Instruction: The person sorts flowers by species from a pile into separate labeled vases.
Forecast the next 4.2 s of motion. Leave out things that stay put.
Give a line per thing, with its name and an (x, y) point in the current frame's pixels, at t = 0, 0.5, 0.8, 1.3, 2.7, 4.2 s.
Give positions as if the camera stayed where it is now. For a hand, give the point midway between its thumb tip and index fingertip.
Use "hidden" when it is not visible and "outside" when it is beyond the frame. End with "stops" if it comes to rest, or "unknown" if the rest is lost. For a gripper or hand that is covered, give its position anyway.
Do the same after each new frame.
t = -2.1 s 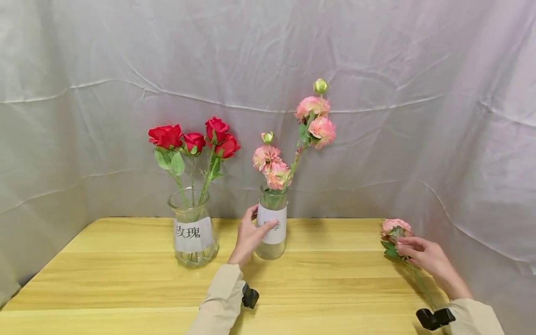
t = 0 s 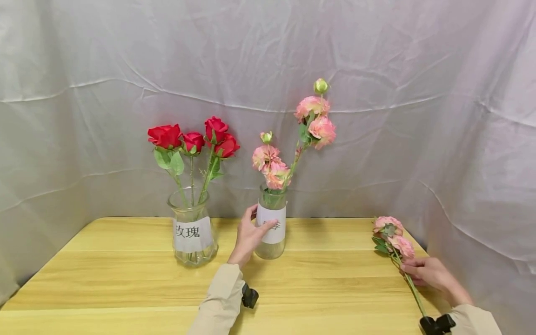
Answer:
pink flower stem with bud and leaves: (394, 248) (396, 242) (393, 230) (395, 219) (377, 199) (364, 149)
right hand: (402, 267) (405, 263) (402, 252) (396, 245) (366, 219) (337, 164)

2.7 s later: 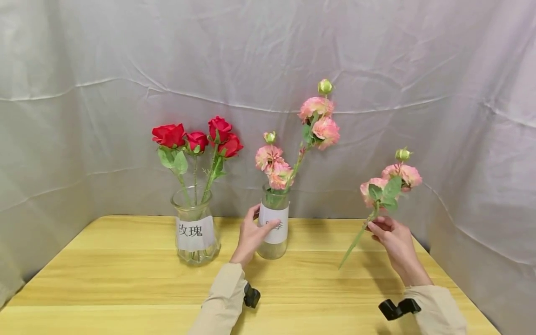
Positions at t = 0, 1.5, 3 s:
pink flower stem with bud and leaves: (381, 201) (369, 151) hidden
right hand: (369, 221) (341, 165) unknown

